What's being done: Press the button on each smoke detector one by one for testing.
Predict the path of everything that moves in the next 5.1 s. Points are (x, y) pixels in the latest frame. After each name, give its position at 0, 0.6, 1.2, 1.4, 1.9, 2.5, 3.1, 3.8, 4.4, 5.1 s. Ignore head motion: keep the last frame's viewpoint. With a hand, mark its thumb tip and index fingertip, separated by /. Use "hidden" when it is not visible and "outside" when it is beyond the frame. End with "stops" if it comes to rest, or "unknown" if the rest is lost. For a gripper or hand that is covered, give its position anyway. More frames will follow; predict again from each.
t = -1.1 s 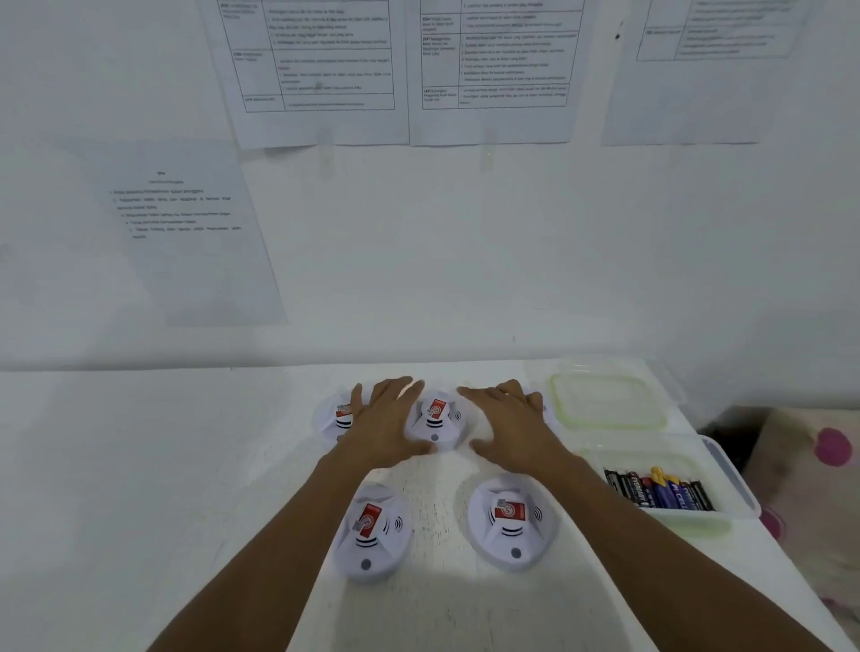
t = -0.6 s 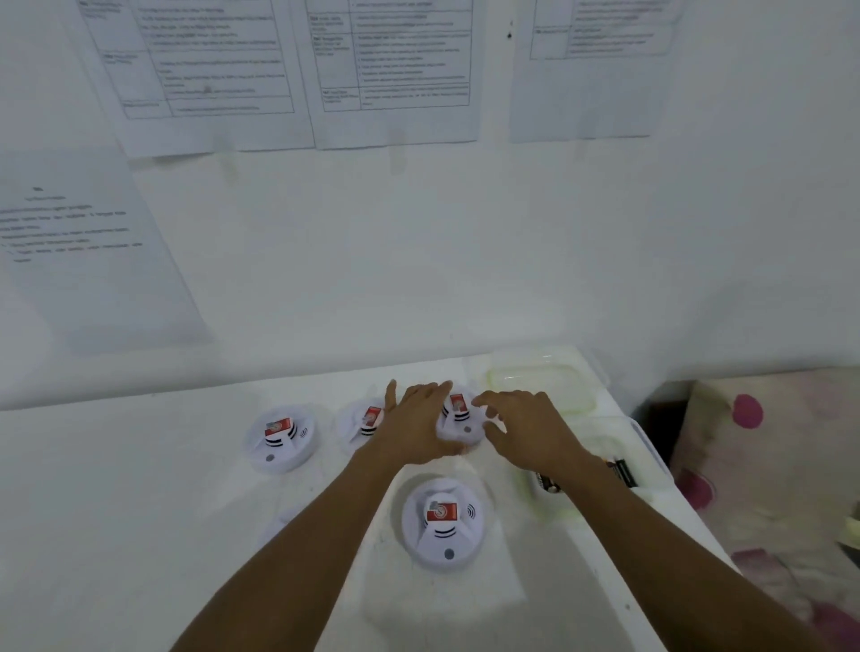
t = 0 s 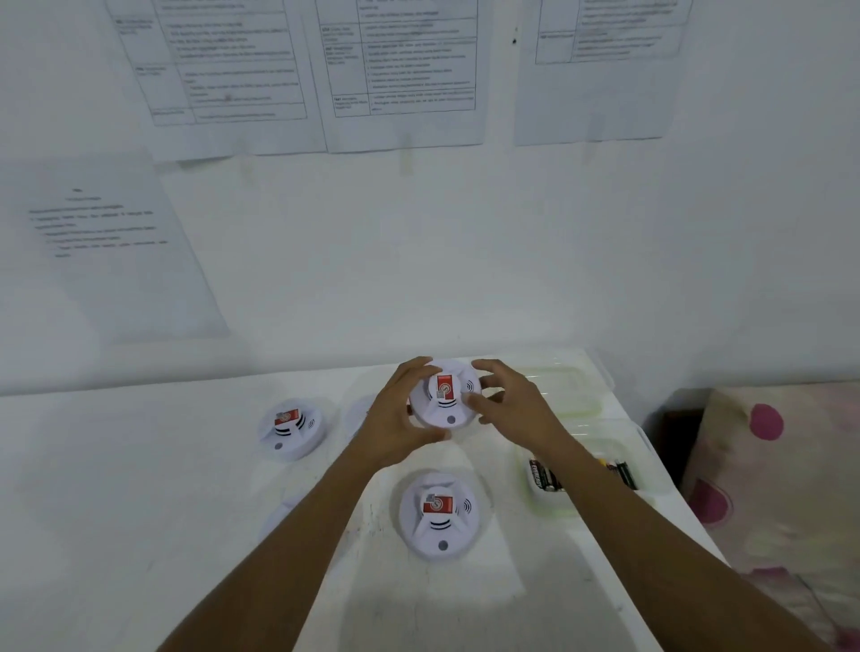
white round smoke detector with red label: (445, 394) (420, 402) (416, 408) (415, 409) (412, 408) (414, 408) (415, 412) (416, 420) (415, 432) (407, 444)
left hand: (456, 433)/(442, 371) (400, 414)/(403, 385) (393, 417)/(396, 389) (391, 417)/(393, 389) (389, 418)/(392, 391) (389, 418)/(392, 388) (391, 421)/(396, 392) (392, 424)/(397, 397) (389, 436)/(395, 408) (380, 448)/(388, 418)
right hand: (462, 393)/(471, 363) (426, 428)/(440, 376) (415, 441)/(437, 380) (413, 441)/(436, 382) (413, 441)/(433, 384) (437, 399)/(437, 385) (438, 403)/(433, 384) (440, 410)/(436, 391) (440, 424)/(436, 403) (433, 434)/(428, 413)

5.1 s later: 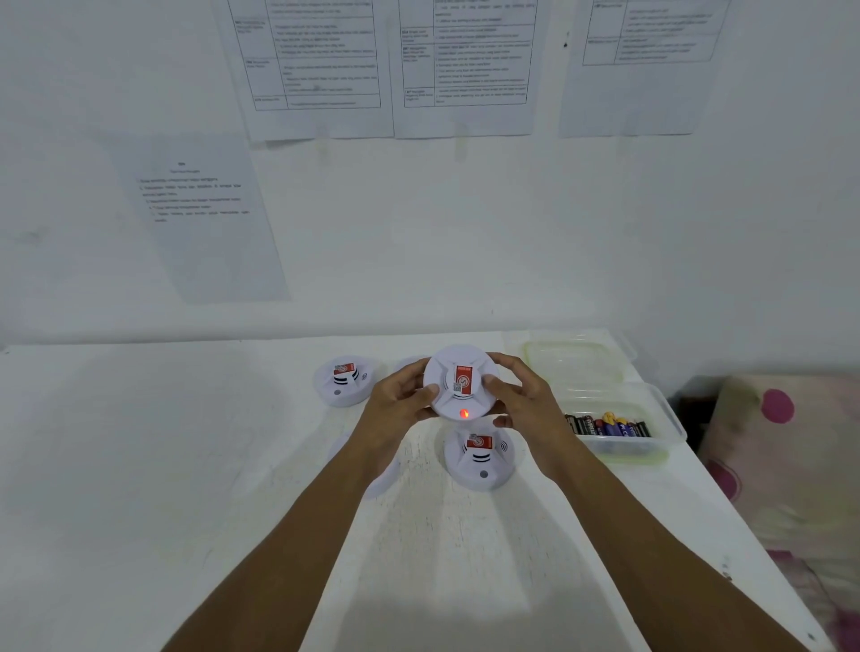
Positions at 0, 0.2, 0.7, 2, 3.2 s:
white round smoke detector with red label: (461, 382) (461, 381) (462, 378) (484, 366) (485, 377)
left hand: (439, 384)/(444, 361) (439, 384)/(445, 362) (441, 380)/(446, 358) (481, 399)/(464, 330) (436, 399)/(425, 349)
right hand: (483, 375)/(479, 359) (484, 375)/(480, 358) (486, 371)/(482, 354) (494, 403)/(502, 337) (489, 396)/(485, 352)

